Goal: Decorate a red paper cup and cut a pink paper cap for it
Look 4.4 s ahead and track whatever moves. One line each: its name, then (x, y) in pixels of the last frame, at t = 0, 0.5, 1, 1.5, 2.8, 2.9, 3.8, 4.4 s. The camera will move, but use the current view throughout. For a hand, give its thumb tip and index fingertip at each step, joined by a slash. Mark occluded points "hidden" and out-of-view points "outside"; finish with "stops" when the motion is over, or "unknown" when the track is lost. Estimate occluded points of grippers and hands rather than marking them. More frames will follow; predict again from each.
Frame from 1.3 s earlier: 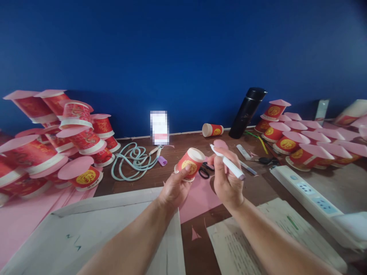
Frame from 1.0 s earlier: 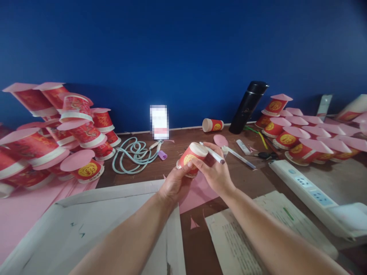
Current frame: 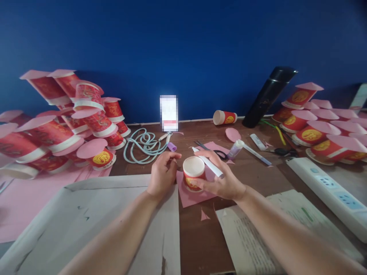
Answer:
red paper cup: (194, 174) (191, 177) (191, 179) (192, 182) stops
white marker pen: (208, 163) (204, 166) (203, 169) (237, 167) (205, 209) (204, 208) (211, 201) (217, 195)
left hand: (175, 160)/(181, 157) (181, 163)/(186, 156) (194, 178)/(195, 159) (195, 179)/(198, 165) stops
right hand: (194, 182)/(197, 155) (193, 188)/(192, 159) (194, 191)/(191, 162) (220, 170)/(209, 176) (196, 209)/(191, 208) (196, 209)/(192, 208) (201, 206)/(196, 208) (207, 202)/(203, 201)

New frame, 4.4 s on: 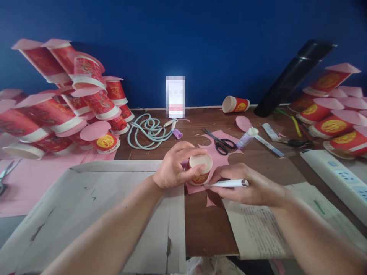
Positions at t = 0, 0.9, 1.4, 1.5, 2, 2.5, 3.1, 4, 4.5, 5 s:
white marker pen: (227, 183) (232, 172) (233, 165) (233, 164) (230, 158) (223, 150) (217, 143) (208, 139) (200, 139) (192, 139)
right hand: (216, 189)/(211, 189) (217, 180)/(219, 179) (218, 170)/(219, 172) (217, 168)/(219, 170) (215, 162)/(218, 164) (212, 156)/(218, 160) (208, 152)/(212, 155) (199, 149)/(202, 150) (194, 151)/(194, 148) (189, 151)/(190, 152)

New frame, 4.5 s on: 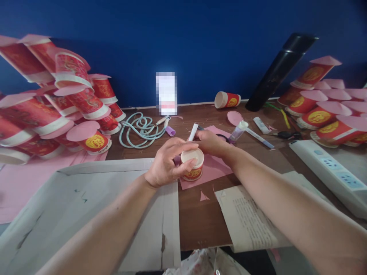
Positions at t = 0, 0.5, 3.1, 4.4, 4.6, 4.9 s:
white marker pen: (192, 134) (184, 135) hidden (205, 205) (200, 202) (197, 201)
right hand: (186, 147)/(187, 144) (182, 147)/(183, 149) (169, 132)/(169, 126) (195, 195)/(186, 190) (194, 196)/(183, 186) (193, 194)/(181, 184)

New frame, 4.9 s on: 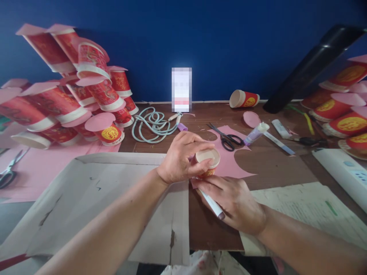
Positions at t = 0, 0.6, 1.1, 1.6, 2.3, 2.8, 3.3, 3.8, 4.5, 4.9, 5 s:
red paper cup: (206, 163) (206, 164) (206, 164) (206, 164) (205, 161) (186, 132) (200, 123) stops
white marker pen: (211, 202) (211, 199) (213, 207) (214, 209) (226, 237) (226, 233) (253, 164) (295, 137) (274, 145) (280, 142) (280, 142)
purple and white glue stick: (256, 134) (256, 134) (256, 134) (256, 134) (256, 134) (256, 134) (256, 134) (256, 134) (256, 134) (238, 129) (230, 126)
left hand: (215, 161)/(215, 148) (214, 161)/(215, 147) (214, 161)/(216, 147) (215, 161)/(215, 147) (216, 166)/(210, 138) (195, 137)/(184, 115) (203, 150)/(211, 142) (205, 158)/(205, 154) (208, 164)/(202, 155) stops
right hand: (207, 195)/(194, 183) (207, 194)/(194, 183) (216, 202)/(197, 186) (214, 204)/(198, 188) (214, 226)/(201, 217) (212, 225)/(200, 214) (238, 170)/(231, 151) (274, 139)/(283, 126) (271, 140)/(278, 131) (243, 143)/(236, 138) (238, 142)/(231, 138)

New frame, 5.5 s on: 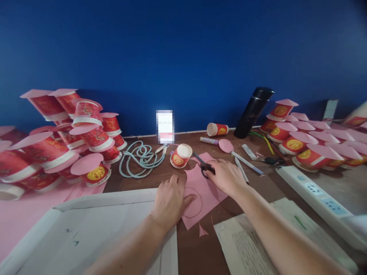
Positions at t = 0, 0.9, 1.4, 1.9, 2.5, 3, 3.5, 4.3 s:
pink paper sheet with curved cutouts: (202, 193) (204, 170) (183, 149) (182, 154) (181, 158) stops
black-handled scissors: (204, 165) (227, 147) (214, 160) (207, 176) (205, 175) stops
left hand: (193, 194)/(185, 184) (189, 173)/(187, 176) (172, 155)/(168, 155) unknown
right hand: (208, 169)/(208, 167) (228, 154)/(223, 148) (213, 168)/(209, 155) (202, 180)/(198, 177) (201, 182)/(197, 176) (199, 184)/(195, 176) (200, 184)/(194, 177) (200, 186)/(201, 189)

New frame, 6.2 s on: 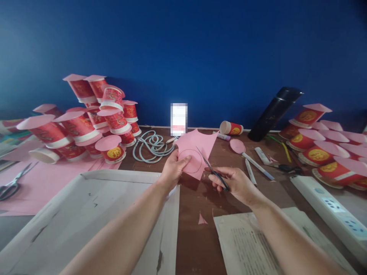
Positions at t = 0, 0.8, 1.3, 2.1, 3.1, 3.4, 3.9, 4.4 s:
pink paper sheet with curved cutouts: (195, 151) (196, 151) (197, 152) (201, 154) (202, 156) (202, 157) (203, 157) (203, 154)
black-handled scissors: (213, 170) (215, 171) (217, 171) (217, 172) (220, 173) (220, 173) (221, 174) (220, 170)
left hand: (193, 154)/(190, 150) (193, 155)/(190, 150) (193, 156)/(191, 150) (197, 160)/(194, 154) (198, 161)/(195, 156) (197, 162)/(196, 156) (198, 163)/(196, 157) (197, 159)/(196, 156)
right hand: (210, 178)/(204, 170) (212, 177)/(206, 171) (214, 178)/(208, 171) (214, 180)/(210, 177) (220, 184)/(210, 176) (221, 184)/(211, 174) (223, 182)/(215, 179) (220, 178)/(213, 174)

